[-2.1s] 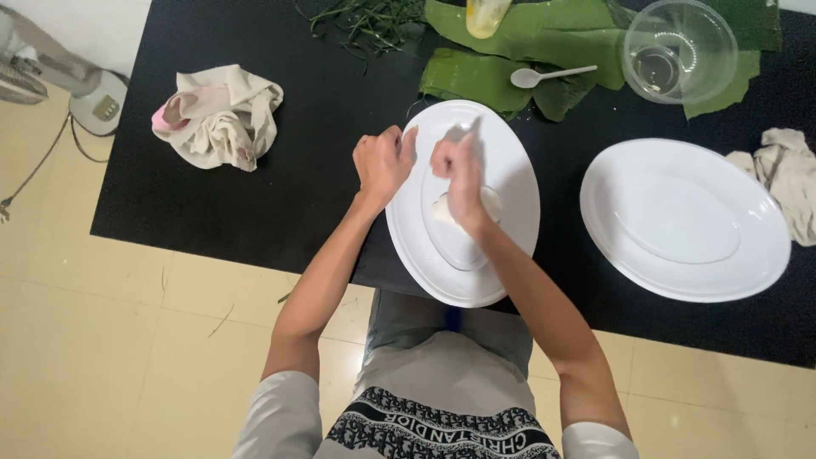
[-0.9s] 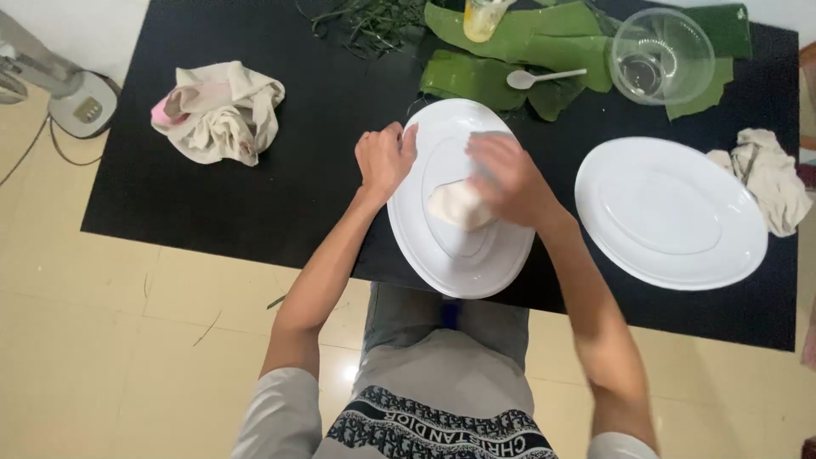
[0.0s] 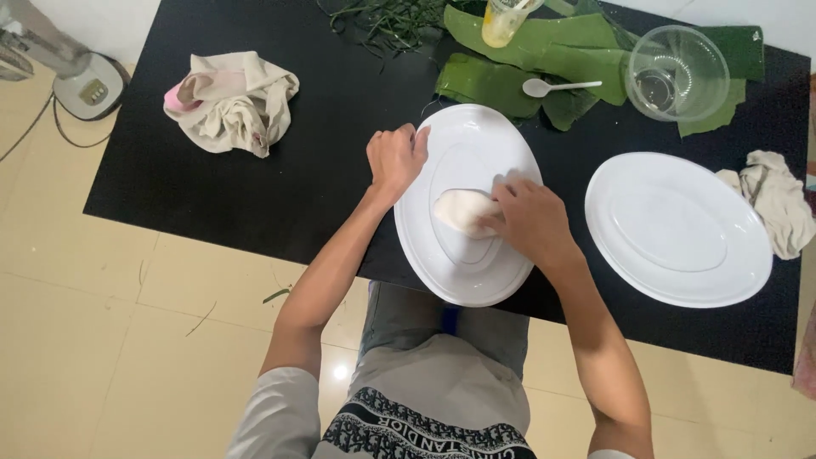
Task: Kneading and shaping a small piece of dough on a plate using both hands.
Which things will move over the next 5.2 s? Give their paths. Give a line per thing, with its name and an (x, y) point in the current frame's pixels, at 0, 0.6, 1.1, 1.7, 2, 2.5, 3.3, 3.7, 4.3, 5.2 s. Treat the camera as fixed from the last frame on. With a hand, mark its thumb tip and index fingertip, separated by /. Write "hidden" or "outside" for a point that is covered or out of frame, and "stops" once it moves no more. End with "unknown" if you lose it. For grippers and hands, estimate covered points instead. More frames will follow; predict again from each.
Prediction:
small piece of white dough: (464, 212) (457, 212) (450, 213) (453, 213) (454, 213) (445, 219) (453, 220) (460, 216) (469, 220) (460, 230)
left hand: (425, 130)/(412, 151) (425, 129)/(412, 151) (424, 130)/(411, 150) (422, 130)/(409, 150) (423, 129)/(409, 152) (425, 133)/(414, 153) (424, 131)/(414, 153) (464, 169)/(448, 151) (458, 235)/(461, 207) (448, 243)/(453, 214)
right hand: (479, 221)/(497, 199) (451, 190)/(460, 162) (435, 140)/(455, 156) (415, 145)/(439, 129) (474, 131)/(462, 126) (441, 217)/(435, 193) (459, 228)/(469, 208) (473, 238)/(488, 202) (473, 239)/(478, 209) (460, 242)/(468, 214)

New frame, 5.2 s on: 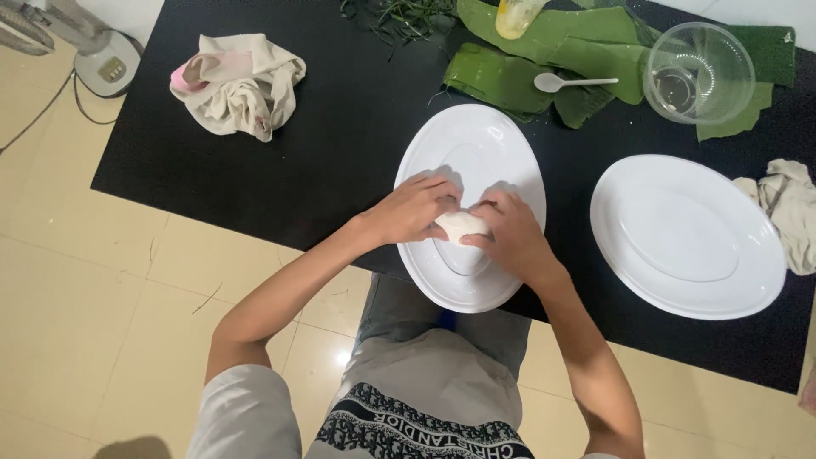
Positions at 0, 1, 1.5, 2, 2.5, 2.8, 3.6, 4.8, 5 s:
small piece of white dough: (462, 227) (466, 208) (486, 163) (467, 175) (466, 190) (450, 196) (462, 192) (480, 186) (469, 181)
left hand: (449, 240)/(456, 210) (440, 198)/(443, 191) (479, 208)/(467, 164) (433, 162)/(436, 162) (447, 114)/(443, 98) (421, 108)/(424, 92) (405, 99)/(411, 95) (499, 121)/(494, 84) (485, 114)/(491, 78)
right hand: (461, 239)/(472, 212) (457, 229)/(467, 200) (486, 156)/(497, 137) (464, 218)/(488, 162) (489, 105)/(487, 109) (423, 119)/(450, 104) (541, 113)/(492, 122) (518, 86)/(487, 98) (493, 90)/(465, 99)

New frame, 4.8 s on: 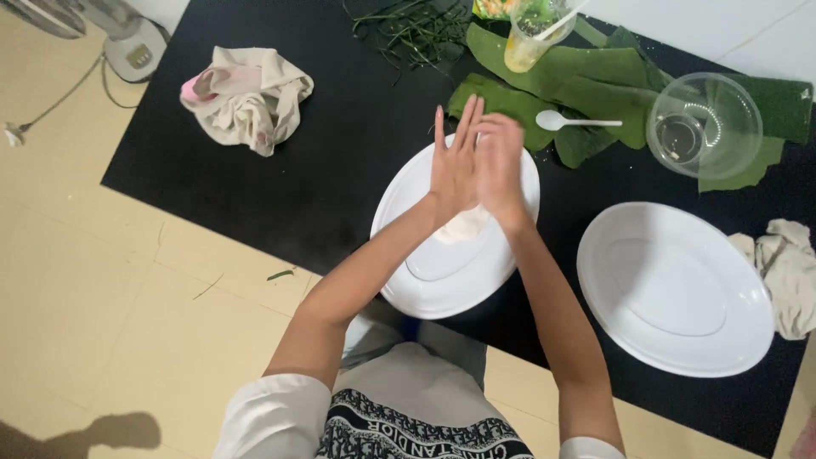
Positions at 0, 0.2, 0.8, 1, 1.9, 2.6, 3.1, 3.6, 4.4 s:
small piece of white dough: (462, 224) (452, 216) (434, 243) (434, 243) hidden (444, 237) (443, 237) (435, 226) (432, 221)
left hand: (492, 155)/(491, 118) (481, 146)/(489, 111) (496, 179)/(495, 146) (495, 197)/(498, 153) (482, 246)/(509, 208) (456, 215)/(461, 193) (449, 217)/(445, 201) (439, 201)/(443, 192) (432, 212)/(435, 170)
right hand: (511, 127)/(481, 133) (487, 127)/(461, 131) (466, 134)/(444, 128) (482, 137)/(457, 124) (482, 159)/(445, 136) (452, 223)/(473, 198) (450, 224)/(468, 202) (457, 205)/(463, 200) (447, 220)/(472, 186)

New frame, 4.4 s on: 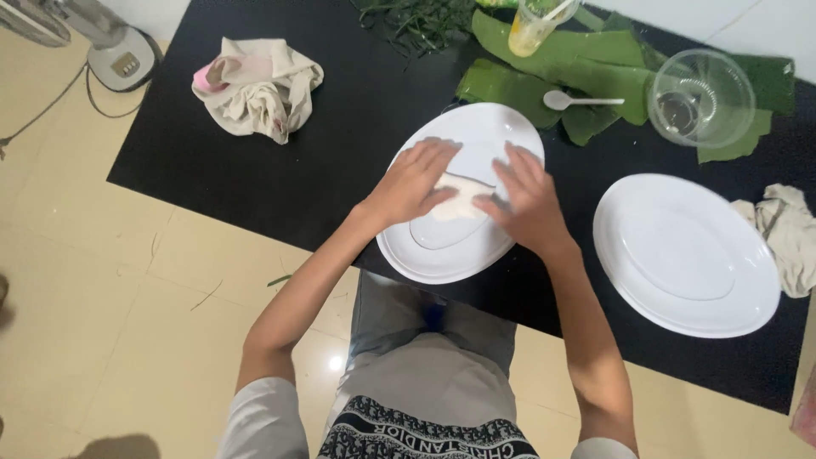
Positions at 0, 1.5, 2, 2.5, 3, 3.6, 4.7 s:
small piece of white dough: (460, 199) (455, 192) (461, 198) hidden hidden (457, 200) (465, 218)
left hand: (457, 193)/(459, 151) (451, 219)/(442, 195) (474, 147)/(475, 138) (494, 175)/(500, 146) (511, 196)/(518, 145) (460, 210)/(451, 165) (445, 240)/(456, 215)
right hand: (473, 199)/(496, 165) (458, 176)/(467, 172) (508, 122)/(506, 135) (414, 137)/(434, 118) (542, 107)/(467, 104) (451, 214)/(472, 178) (480, 220)/(476, 210)

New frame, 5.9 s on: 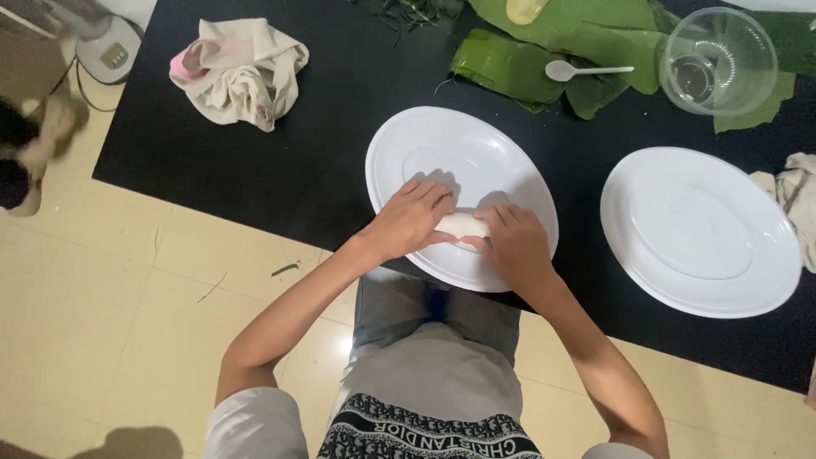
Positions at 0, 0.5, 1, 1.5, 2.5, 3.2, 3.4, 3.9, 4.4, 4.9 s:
small piece of white dough: (462, 227) (480, 183) (494, 120) (473, 111) (532, 138) (500, 151) (509, 155) (530, 134) (481, 109) (480, 131)
left hand: (460, 240)/(450, 210) (476, 205)/(455, 188) (471, 82)/(502, 113) (475, 51)/(498, 95) (471, 65)/(530, 79) (453, 95)/(474, 47) (432, 68)/(471, 60) (488, 75)/(507, 87) (466, 62)/(504, 55) (493, 80)/(493, 100)
right hand: (467, 240)/(479, 216) (478, 193)/(508, 170) (489, 133)/(510, 104) (573, 100)/(552, 91) (569, 92)/(528, 105) (500, 115)/(492, 109) (504, 117)/(506, 131) (589, 106)/(538, 118) (484, 150)/(512, 78) (632, 123)/(575, 69)

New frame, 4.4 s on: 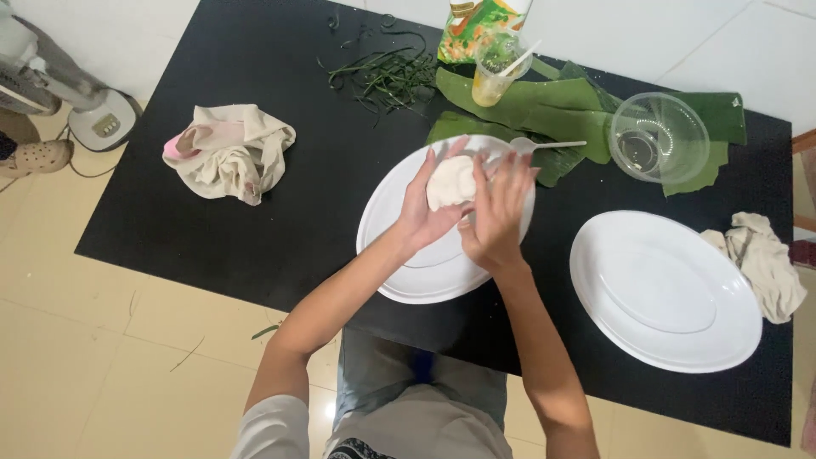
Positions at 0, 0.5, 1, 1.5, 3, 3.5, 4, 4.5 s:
small piece of white dough: (451, 182) (451, 203) (486, 203) (442, 222) (449, 236) (451, 232) (455, 230) (445, 232)
left hand: (436, 143)/(470, 136) (461, 158)/(462, 175) (455, 233)/(502, 176) (416, 172)/(396, 174) (415, 172)/(400, 184) stops
right hand: (456, 219)/(477, 156) (586, 192)/(532, 147) (518, 165)/(470, 160) (432, 191)/(436, 204) (509, 182)/(480, 155) (447, 240)/(461, 213) (472, 245)/(485, 221) (450, 220)/(450, 198)

